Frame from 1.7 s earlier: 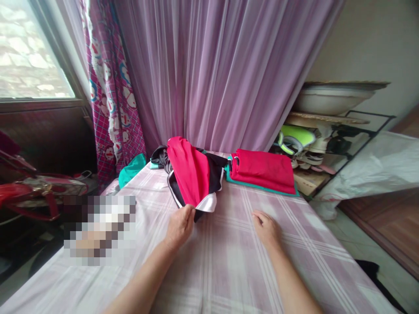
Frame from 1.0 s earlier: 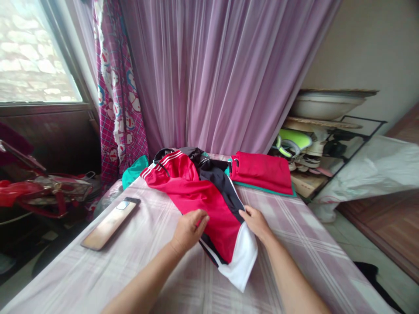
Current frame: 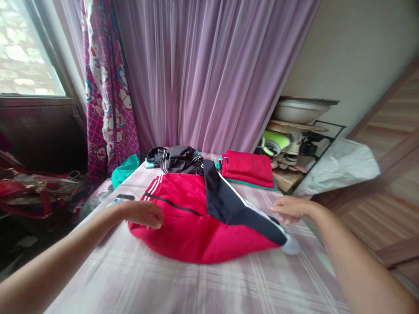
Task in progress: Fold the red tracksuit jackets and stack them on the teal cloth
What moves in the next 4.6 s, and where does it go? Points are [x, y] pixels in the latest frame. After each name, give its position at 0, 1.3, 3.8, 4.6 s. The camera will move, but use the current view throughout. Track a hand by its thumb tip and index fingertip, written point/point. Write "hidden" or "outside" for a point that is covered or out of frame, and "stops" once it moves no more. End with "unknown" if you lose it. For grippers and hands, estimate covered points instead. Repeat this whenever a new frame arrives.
red tracksuit jacket with navy sleeves and white collar: [200, 220] [195, 237] [198, 222] [197, 231]
left hand: [158, 219]/[156, 222] [165, 207]/[163, 210] [172, 175]/[174, 171] [153, 194]/[146, 189]
right hand: [263, 206]/[272, 208] [240, 201]/[239, 201] [239, 154]/[241, 151] [254, 200]/[255, 204]

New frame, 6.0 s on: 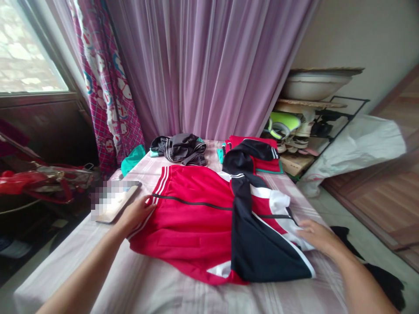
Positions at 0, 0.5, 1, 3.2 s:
red tracksuit jacket with navy sleeves and white collar: [213, 218] [214, 222] [212, 220] [208, 210]
left hand: [155, 204]/[153, 198] [155, 200]/[154, 195] [150, 207]/[148, 211] [163, 218]/[166, 207]

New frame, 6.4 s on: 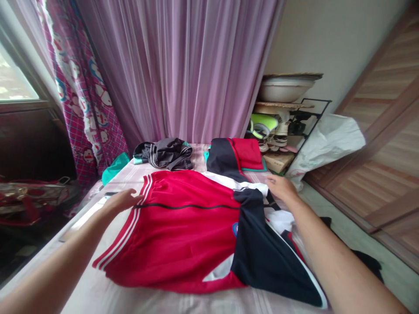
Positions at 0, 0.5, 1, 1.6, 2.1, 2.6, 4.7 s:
red tracksuit jacket with navy sleeves and white collar: [206, 227] [203, 220] [201, 221] [203, 214] [199, 216] [196, 218] [205, 203]
left hand: [143, 195]/[136, 196] [154, 175]/[148, 178] unknown
right hand: [266, 182]/[264, 178] [238, 174]/[240, 176] [242, 170]/[242, 168] [259, 186]/[255, 186] [234, 266]/[231, 260] [240, 266]/[238, 267] [280, 212]/[277, 213]

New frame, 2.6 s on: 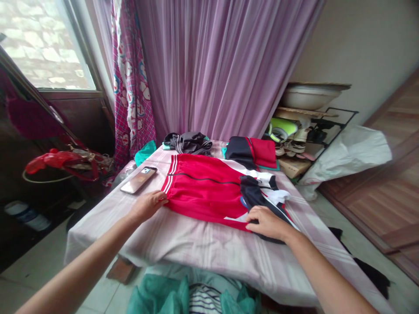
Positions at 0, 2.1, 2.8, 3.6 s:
red tracksuit jacket with navy sleeves and white collar: [216, 190] [223, 182] [222, 190] [220, 192]
left hand: [167, 201]/[165, 203] [166, 171]/[165, 177] [167, 184]/[163, 184] [214, 203]/[213, 193]
right hand: [248, 227]/[246, 229] [287, 199]/[284, 201] [282, 203]/[278, 196] [249, 208]/[250, 198]

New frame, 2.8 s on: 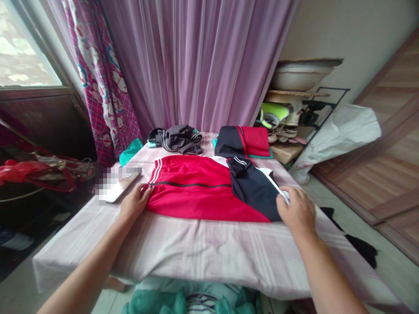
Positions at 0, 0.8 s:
left hand: [151, 189]/[148, 188] [204, 204]/[204, 192]
right hand: [277, 196]/[272, 188] [243, 203]/[244, 192]

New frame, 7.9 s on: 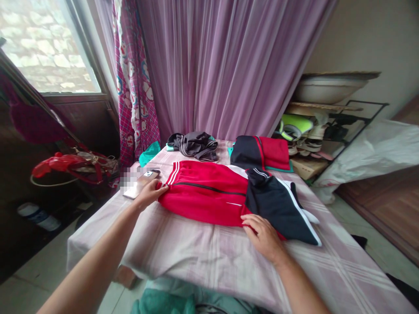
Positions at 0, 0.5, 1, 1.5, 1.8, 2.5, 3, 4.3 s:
left hand: [171, 187]/[162, 190] [167, 189]/[162, 190] [167, 190]/[164, 188] [180, 191]/[181, 187] [194, 207]/[193, 196] [194, 206]/[193, 195] [194, 208]/[193, 196] [193, 210]/[193, 197]
right hand: [247, 225]/[242, 227] [242, 222]/[240, 224] [220, 223]/[218, 208] [221, 222]/[218, 208] [230, 214]/[225, 206] [280, 205]/[276, 204] [262, 172]/[261, 171] [254, 168]/[260, 164]

